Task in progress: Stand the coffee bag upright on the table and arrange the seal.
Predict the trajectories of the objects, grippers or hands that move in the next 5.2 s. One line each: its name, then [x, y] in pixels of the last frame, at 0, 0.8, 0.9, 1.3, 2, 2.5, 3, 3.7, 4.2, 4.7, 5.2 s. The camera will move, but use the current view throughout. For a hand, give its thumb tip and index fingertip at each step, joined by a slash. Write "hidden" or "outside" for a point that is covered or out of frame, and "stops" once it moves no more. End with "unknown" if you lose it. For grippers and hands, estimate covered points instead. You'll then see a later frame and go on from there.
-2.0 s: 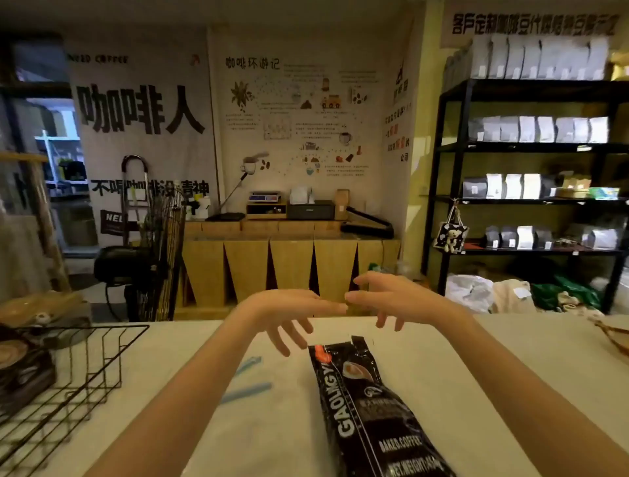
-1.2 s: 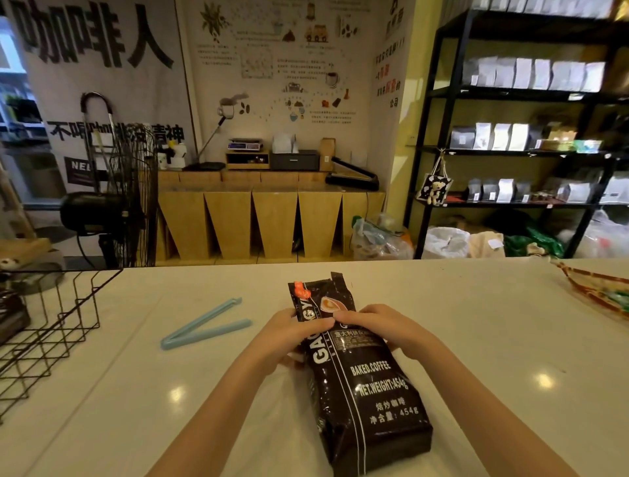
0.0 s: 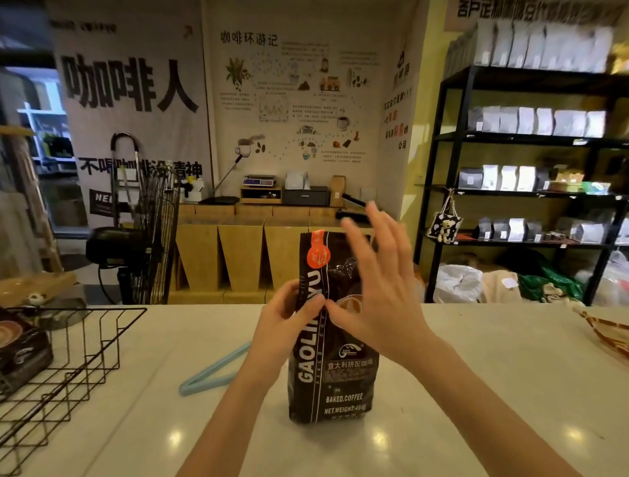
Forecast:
dark brown coffee bag: [332, 339] [336, 337] [336, 336] [334, 337] [331, 333] [334, 327] [335, 334] [350, 342] [353, 344] [357, 339] [358, 338]
left hand: [325, 300]/[322, 281] [322, 315]/[324, 294] [322, 314]/[326, 294] [319, 311]/[325, 294] [342, 310]/[333, 293] [341, 282]/[331, 257] [330, 264]/[322, 256] [389, 245]/[381, 246] [402, 245]/[383, 224] [398, 234]/[390, 236] [403, 234]/[398, 236]
right hand: [318, 294]/[341, 217] [301, 284]/[302, 273] [303, 279]/[304, 271] [299, 270]/[299, 265] [288, 245]/[301, 251] [354, 306]/[349, 260] [328, 316]/[336, 296] [353, 308]/[348, 302] [355, 313]/[350, 301] [374, 329]/[365, 310] [372, 319]/[367, 312]

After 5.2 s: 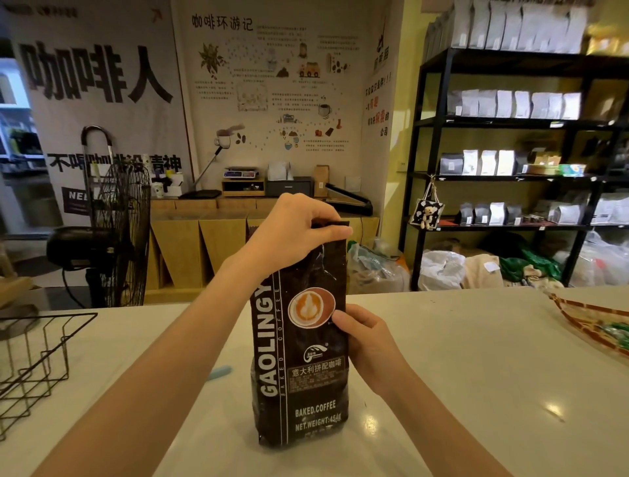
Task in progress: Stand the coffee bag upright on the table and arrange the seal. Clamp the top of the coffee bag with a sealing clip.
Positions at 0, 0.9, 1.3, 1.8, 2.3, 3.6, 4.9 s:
dark brown coffee bag: [301, 339] [297, 341] [288, 350] [288, 356] [287, 370] [288, 379] [292, 377]
light blue sealing clip: [220, 372] hidden hidden hidden hidden hidden [212, 303]
left hand: [351, 225]/[349, 227] [293, 311]/[291, 297] [279, 304]/[285, 299] [268, 273]/[277, 264] [281, 298]/[277, 268] [267, 285]/[282, 295] [188, 319]/[194, 311]
right hand: [324, 316]/[320, 309] [312, 304]/[308, 291] [306, 308]/[300, 294] [304, 287]/[311, 246] [308, 303]/[308, 264] [313, 292]/[308, 291] [316, 287]/[312, 286]

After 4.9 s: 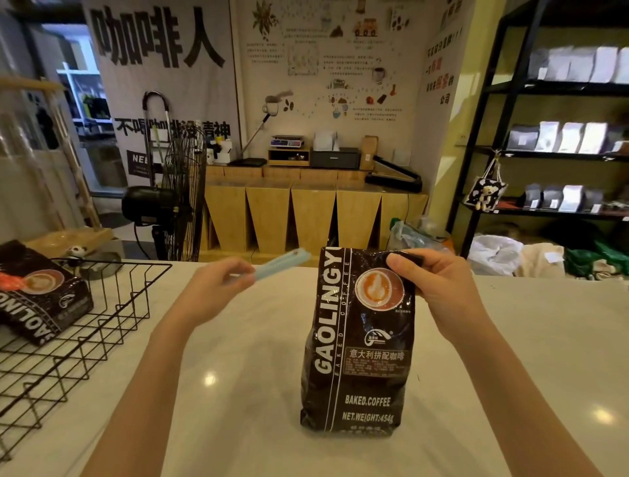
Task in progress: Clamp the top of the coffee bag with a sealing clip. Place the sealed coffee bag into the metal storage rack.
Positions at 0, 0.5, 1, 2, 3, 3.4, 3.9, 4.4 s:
dark brown coffee bag: [360, 342] [361, 345] [358, 355] [364, 360] [364, 358] [366, 360] [361, 350] [340, 343]
light blue sealing clip: [275, 266] [326, 264] [371, 282] [377, 282] [386, 276] [384, 277] [371, 269] [340, 263]
left hand: [255, 278]/[260, 271] [304, 266]/[321, 256] [350, 286]/[351, 215] [360, 282]/[373, 242] [416, 274]/[417, 251] [419, 272]/[416, 245] [350, 396]/[315, 298] [330, 391]/[306, 320]
right hand: [388, 258]/[385, 256] [391, 260]/[385, 259] [391, 269]/[378, 267] [415, 286]/[405, 249] [422, 281]/[406, 265] [419, 280]/[413, 266] [387, 322]/[387, 276] [368, 356]/[361, 326]

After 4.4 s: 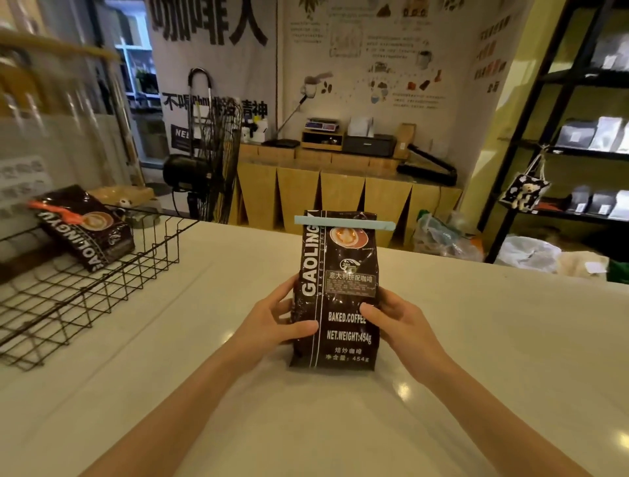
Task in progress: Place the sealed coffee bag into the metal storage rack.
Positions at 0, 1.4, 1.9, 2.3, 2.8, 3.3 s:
dark brown coffee bag: [336, 292] outside outside outside outside outside
light blue sealing clip: [344, 222] outside outside outside outside outside
left hand: [320, 327]/[308, 270] outside outside outside outside outside
right hand: [360, 306]/[358, 283] outside outside outside outside/[3, 247] outside/[14, 222]

